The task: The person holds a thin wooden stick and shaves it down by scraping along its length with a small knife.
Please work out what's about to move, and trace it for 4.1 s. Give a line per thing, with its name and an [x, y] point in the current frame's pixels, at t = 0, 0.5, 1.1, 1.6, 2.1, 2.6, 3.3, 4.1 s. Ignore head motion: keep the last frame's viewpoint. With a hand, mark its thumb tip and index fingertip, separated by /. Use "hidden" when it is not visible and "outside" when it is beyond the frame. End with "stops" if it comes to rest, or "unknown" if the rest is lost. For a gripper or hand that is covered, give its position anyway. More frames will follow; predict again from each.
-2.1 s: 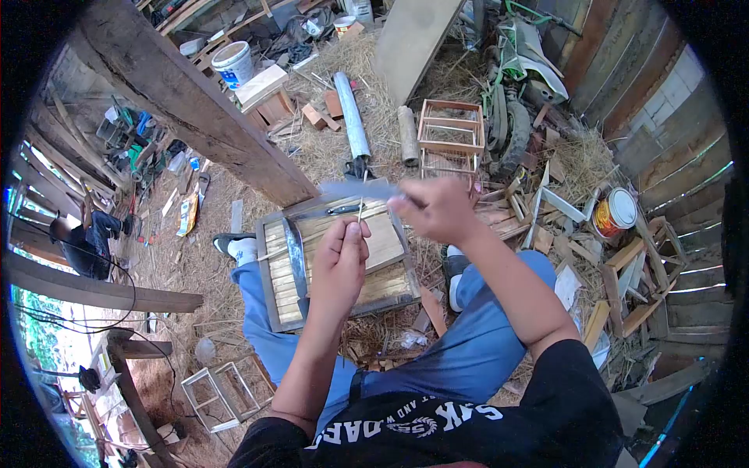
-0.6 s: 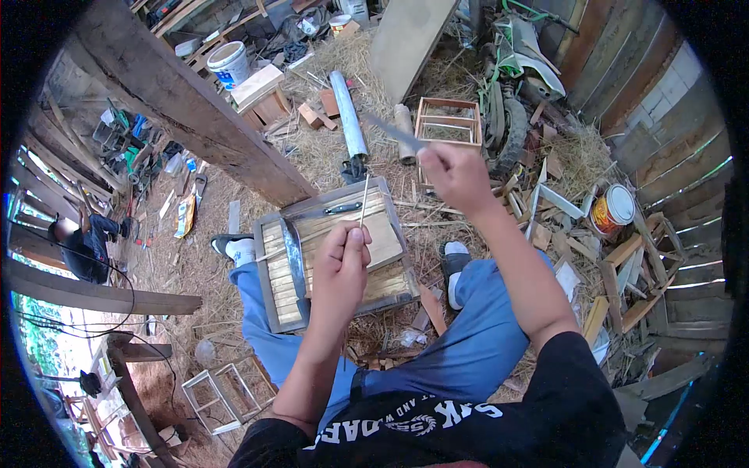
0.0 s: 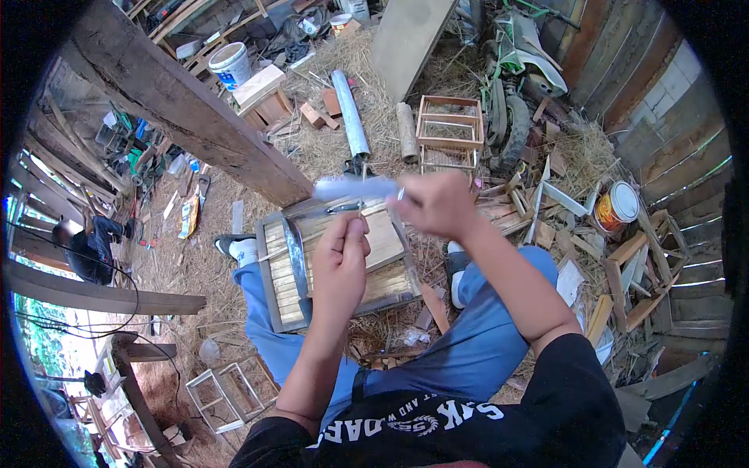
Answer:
small knife with black handle: [374, 188] [365, 220] [368, 212] [415, 135] [365, 217] [358, 218] stops
right hand: [386, 212]/[407, 201] [378, 231]/[399, 220] [381, 221]/[398, 215] [416, 160]/[432, 165] [379, 220]/[398, 211] [372, 225]/[393, 217] stops

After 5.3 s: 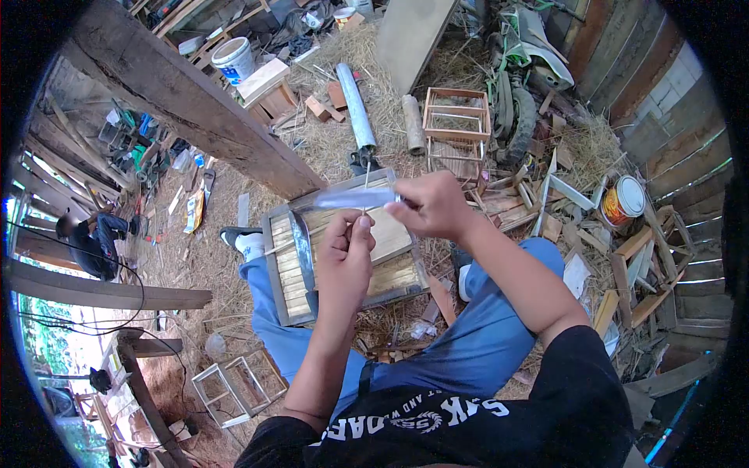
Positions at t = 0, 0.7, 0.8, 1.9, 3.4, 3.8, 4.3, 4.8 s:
small knife with black handle: [374, 199] [368, 210] [368, 216] [411, 134] [413, 219] [402, 248] [410, 242] [391, 249]
thin wooden stick: [364, 208] [361, 202] [362, 204] [376, 219] [350, 272] [353, 262] stops
left hand: [365, 219]/[370, 224] [364, 227]/[373, 228] [362, 226]/[370, 216] [372, 231]/[383, 244] [324, 287]/[323, 283] [325, 278]/[328, 274] [328, 275]/[329, 273] [331, 276]/[331, 275]
right hand: [386, 207]/[407, 202] [381, 219]/[404, 212] [380, 225]/[402, 216] [418, 145]/[432, 159] [396, 224]/[403, 233] [398, 249]/[405, 259] [411, 251]/[417, 259] [392, 257]/[401, 267]

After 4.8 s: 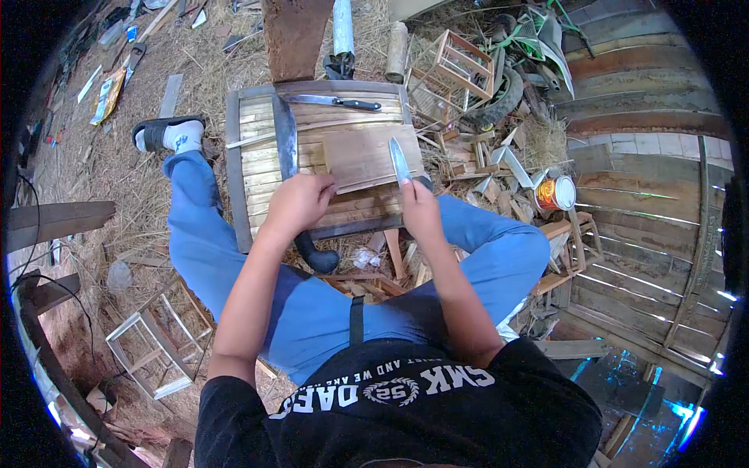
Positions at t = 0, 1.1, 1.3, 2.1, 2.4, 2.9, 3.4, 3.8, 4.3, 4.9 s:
small knife with black handle: [403, 172] [413, 170] [385, 179] [364, 183] [363, 182] [417, 172] [390, 179] [360, 190] [416, 174] [359, 187]
right hand: [406, 181]/[405, 193] [407, 182]/[403, 199] [388, 189]/[387, 204] [371, 192]/[371, 202] [369, 196]/[368, 207] [418, 177]/[413, 188] [388, 191]/[385, 204] [362, 199]/[361, 207] [416, 180]/[412, 195] [364, 196]/[363, 207]

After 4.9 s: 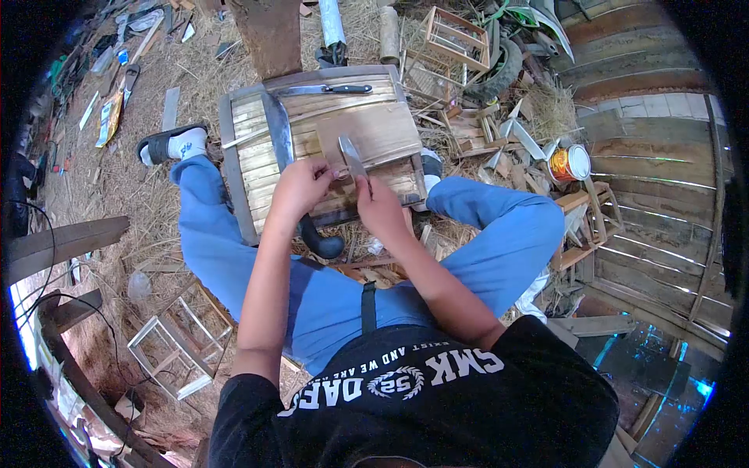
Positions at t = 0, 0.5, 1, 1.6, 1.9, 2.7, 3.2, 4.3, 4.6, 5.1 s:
small knife with black handle: [357, 170] [415, 149] [360, 166] [418, 144] [408, 151] [417, 143] [355, 167] [411, 142] [396, 151] [363, 164]
right hand: [362, 178]/[364, 189] [414, 156]/[412, 173] [365, 177]/[369, 186] [417, 153]/[415, 165] [406, 159]/[405, 172] [415, 152]/[414, 165] [361, 178]/[366, 186] [412, 148]/[413, 163] [395, 159]/[396, 176] [371, 171]/[373, 186]

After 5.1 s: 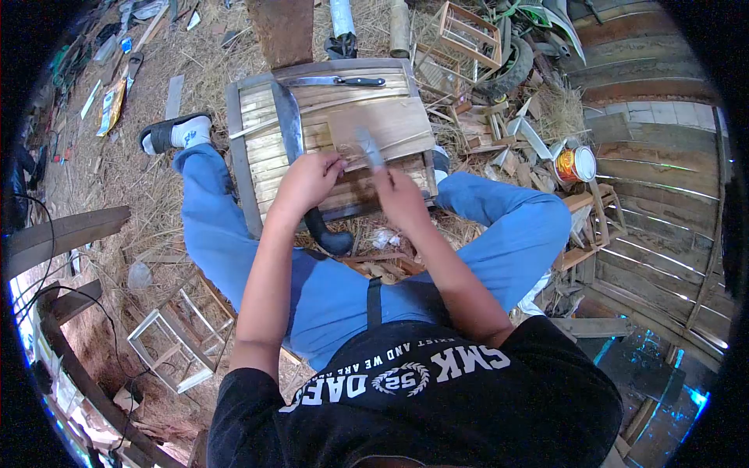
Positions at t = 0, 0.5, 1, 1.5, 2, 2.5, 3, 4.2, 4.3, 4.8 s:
small knife with black handle: [374, 159] [419, 144] [369, 166] [423, 139] [364, 164] [418, 142] [365, 162] [366, 162] [372, 158] [426, 144]
right hand: [382, 166]/[383, 181] [418, 150]/[416, 167] [372, 175]/[375, 189] [422, 149]/[421, 168] [368, 173]/[370, 186] [417, 150]/[416, 165] [369, 173]/[371, 187] [370, 172]/[373, 186] [377, 169]/[379, 181] [429, 151]/[429, 164]

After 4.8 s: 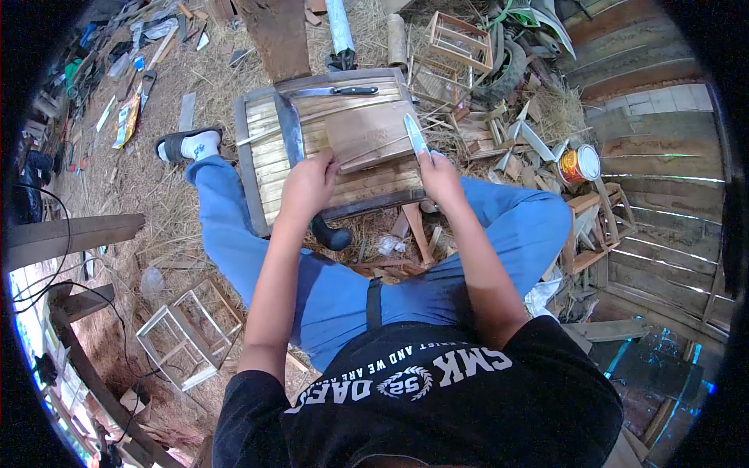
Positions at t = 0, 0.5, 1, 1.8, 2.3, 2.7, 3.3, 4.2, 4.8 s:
small knife with black handle: [419, 145] [398, 145] [411, 142] [387, 151] [391, 150] [384, 153] [411, 144] stops
thin wooden stick: [372, 152] [372, 152] [371, 153] [393, 143] [392, 145] [394, 144] [389, 147] [374, 156] [373, 156]
right hand: [422, 150]/[423, 165] [399, 154]/[401, 171] [407, 151]/[407, 167] [391, 158]/[393, 175] [392, 158]/[392, 173] [391, 161]/[390, 176] [412, 150]/[411, 169] [412, 151]/[408, 169] [403, 150]/[399, 169]

